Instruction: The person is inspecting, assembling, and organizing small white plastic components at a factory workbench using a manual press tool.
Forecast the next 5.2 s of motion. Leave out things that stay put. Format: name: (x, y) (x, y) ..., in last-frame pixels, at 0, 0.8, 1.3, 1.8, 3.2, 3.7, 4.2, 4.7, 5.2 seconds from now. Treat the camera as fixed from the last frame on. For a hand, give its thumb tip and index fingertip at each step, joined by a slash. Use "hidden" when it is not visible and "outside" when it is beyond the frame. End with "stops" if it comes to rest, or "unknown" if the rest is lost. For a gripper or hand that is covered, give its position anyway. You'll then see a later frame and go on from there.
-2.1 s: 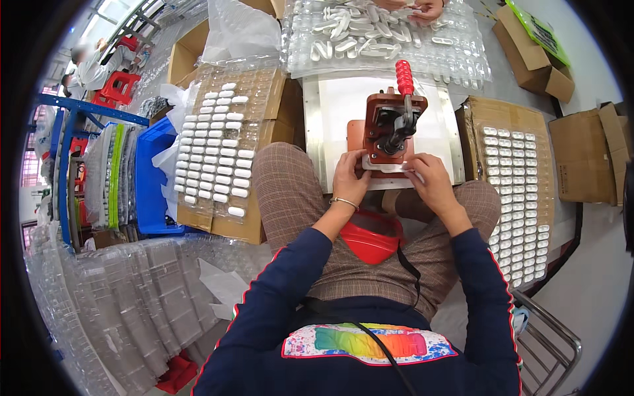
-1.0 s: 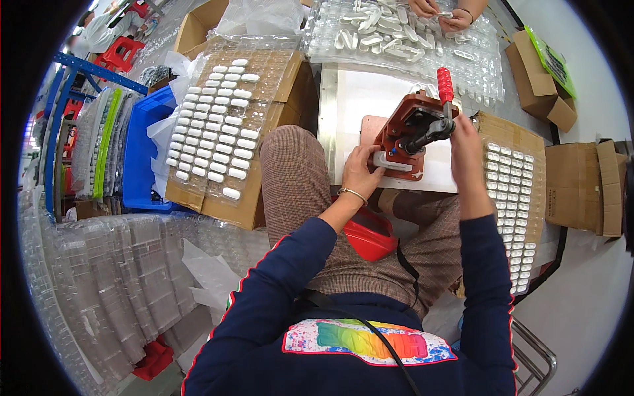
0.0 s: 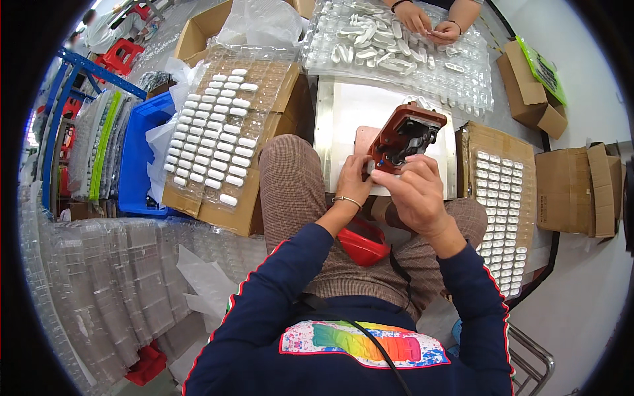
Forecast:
red-handled press lever: (412, 170) (436, 96) stops
white oblong plastic part: (382, 171) (378, 170) (389, 172) (394, 200) (399, 224) (441, 191) (475, 161) stops
left hand: (370, 175)/(370, 157) (359, 175)/(362, 154) (375, 171)/(371, 155) (388, 186)/(387, 190) (396, 215)/(395, 217) (362, 156)/(363, 154) (362, 156)/(362, 152) (366, 158)/(366, 150) (368, 161)/(369, 150)
right hand: (392, 185)/(379, 173) (399, 173)/(402, 170) (409, 174)/(412, 170) (401, 208)/(404, 200) (409, 229)/(413, 221) (450, 203)/(451, 199) (478, 175)/(476, 169) (483, 174)/(481, 167) (481, 170)/(479, 165)

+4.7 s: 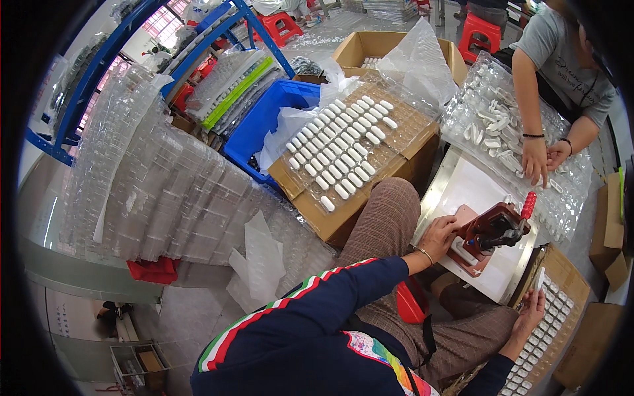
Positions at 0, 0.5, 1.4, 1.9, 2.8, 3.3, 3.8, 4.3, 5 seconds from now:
white oblong plastic part: (540, 279) (539, 278) (545, 292) (534, 363) (529, 377) (534, 377) hidden hidden hidden
left hand: (453, 233)/(457, 226) (454, 236)/(459, 228) (440, 229)/(446, 223) (426, 226)/(433, 219) (414, 216)/(417, 210) (424, 219)/(430, 216) (447, 235)/(451, 231) (451, 236)/(458, 233) (449, 237)/(458, 231)
right hand: (536, 294)/(538, 287) (537, 290)/(537, 285) (539, 302)/(539, 296) (526, 363)/(528, 362) (522, 375)/(524, 376) (522, 357)/(525, 357) (535, 332)/(539, 327) (559, 317)/(562, 309) unknown

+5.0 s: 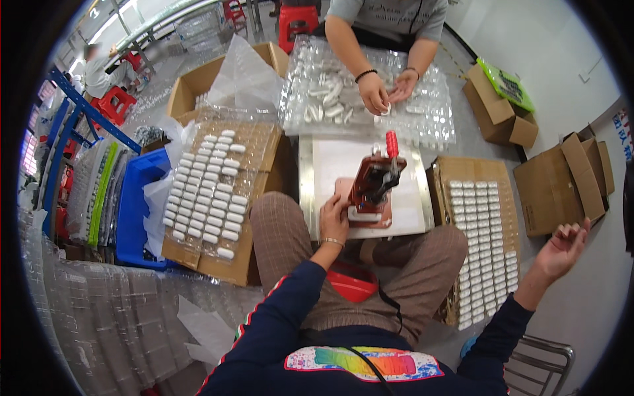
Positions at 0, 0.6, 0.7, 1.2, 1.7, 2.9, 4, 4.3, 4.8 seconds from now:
red-handled press lever: (391, 145) (391, 145) (391, 145) (391, 145) (391, 145) (391, 145) (382, 208) (376, 210) (392, 143)
white oblong plastic part: hidden (414, 169) (413, 172) (409, 188) (404, 205) (363, 216) (364, 216) (351, 215) (366, 216)
left hand: (343, 212)/(347, 203) (342, 210)/(344, 202) (341, 211)/(343, 204) (344, 208)/(345, 201) (328, 219)/(326, 210) (343, 220)/(343, 214) (357, 225)/(351, 207) stops
right hand: (583, 234)/(585, 218) (406, 169)/(406, 165) (398, 170)/(404, 165) (401, 177)/(405, 168) (407, 214)/(409, 203) (371, 221)/(372, 208) (379, 216)/(366, 207) (362, 225)/(350, 218) (393, 115)/(384, 114)

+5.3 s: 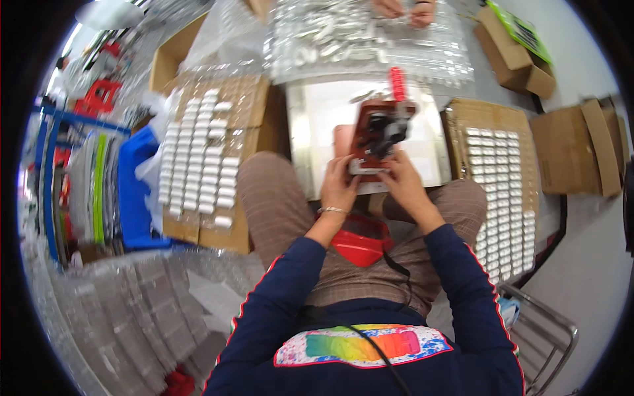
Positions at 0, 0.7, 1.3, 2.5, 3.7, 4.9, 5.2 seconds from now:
red-handled press lever: (397, 84) (397, 84) (397, 84) (397, 84) (397, 84) (392, 169) (385, 169)
white oblong plastic part: (368, 168) (517, 197) (521, 203) hidden hidden hidden hidden
white oblong plastic part: hidden hidden hidden (412, 104) (370, 168) stops
left hand: (356, 177)/(351, 156) (347, 177)/(339, 163) (329, 184)/(318, 168) (358, 183)/(351, 163) (355, 176)/(351, 156) stops
right hand: (382, 174)/(386, 168) (516, 203)/(515, 201) (517, 205)/(516, 206) (406, 108)/(411, 99) (372, 174)/(374, 157) (369, 196)/(353, 190) (363, 190)/(343, 182)

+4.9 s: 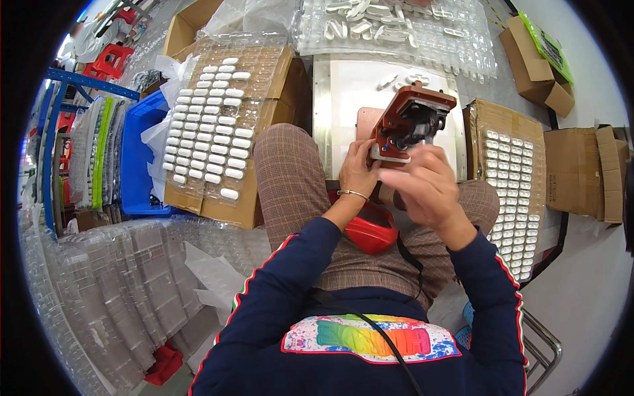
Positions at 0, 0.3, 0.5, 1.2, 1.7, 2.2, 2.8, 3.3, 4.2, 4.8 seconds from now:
red-handled press lever: (420, 158) (413, 158) (447, 124) (438, 76) stops
white oblong plastic part: (390, 156) (389, 155) (387, 154) (391, 156) (387, 155) (447, 153) (529, 224) (532, 212) hidden hidden
white oblong plastic part: hidden hidden hidden hidden hidden hidden hidden hidden (420, 88) (434, 143)
left hand: (377, 162)/(373, 141) (373, 161)/(371, 141) (375, 161)/(371, 141) (375, 163)/(372, 142) (372, 162)/(369, 140) (363, 162)/(361, 142) (355, 162)/(352, 150) (348, 165)/(341, 153) (365, 167)/(362, 148) (372, 163)/(371, 142)
right hand: (398, 182)/(385, 173) (392, 175)/(376, 164) (444, 79)/(425, 60) (408, 160)/(410, 151) (401, 164)/(405, 155) (453, 162)/(453, 159) (529, 228)/(529, 225) (536, 218)/(535, 213) (422, 98)/(426, 85) (439, 150)/(439, 135)

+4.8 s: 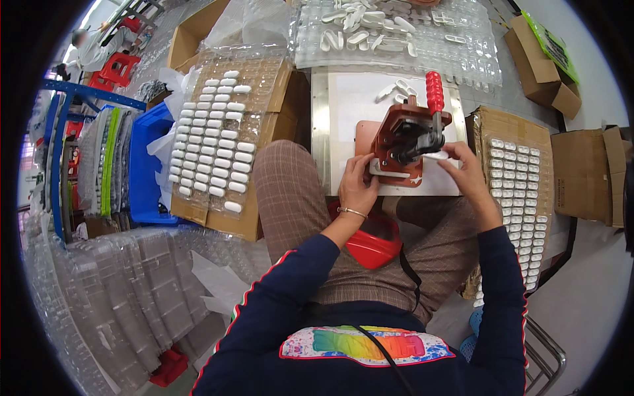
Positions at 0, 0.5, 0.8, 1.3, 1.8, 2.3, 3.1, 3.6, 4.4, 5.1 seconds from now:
red-handled press lever: (434, 91) (434, 91) (434, 91) (459, 111) (408, 178) (449, 113) (436, 94) stops
white oblong plastic part: (436, 155) (389, 170) (390, 169) (391, 170) (390, 170) (389, 170) (386, 172) (519, 193) (540, 211) hidden
left hand: (373, 177)/(371, 156) (373, 177)/(372, 155) (373, 176)/(372, 155) (375, 177)/(374, 156) (373, 176)/(370, 158) (373, 177)/(372, 155) (371, 176)/(371, 156) (358, 175)/(354, 160) (351, 178)/(346, 166) (362, 180)/(359, 168)
right hand: (441, 163)/(442, 148) (398, 177)/(403, 163) (416, 175)/(420, 156) (452, 52)/(419, 42) (382, 205)/(366, 194) (432, 42)/(404, 33) (404, 176)/(408, 170) (519, 203)/(520, 201) (544, 217)/(543, 210) (475, 128)/(475, 117)

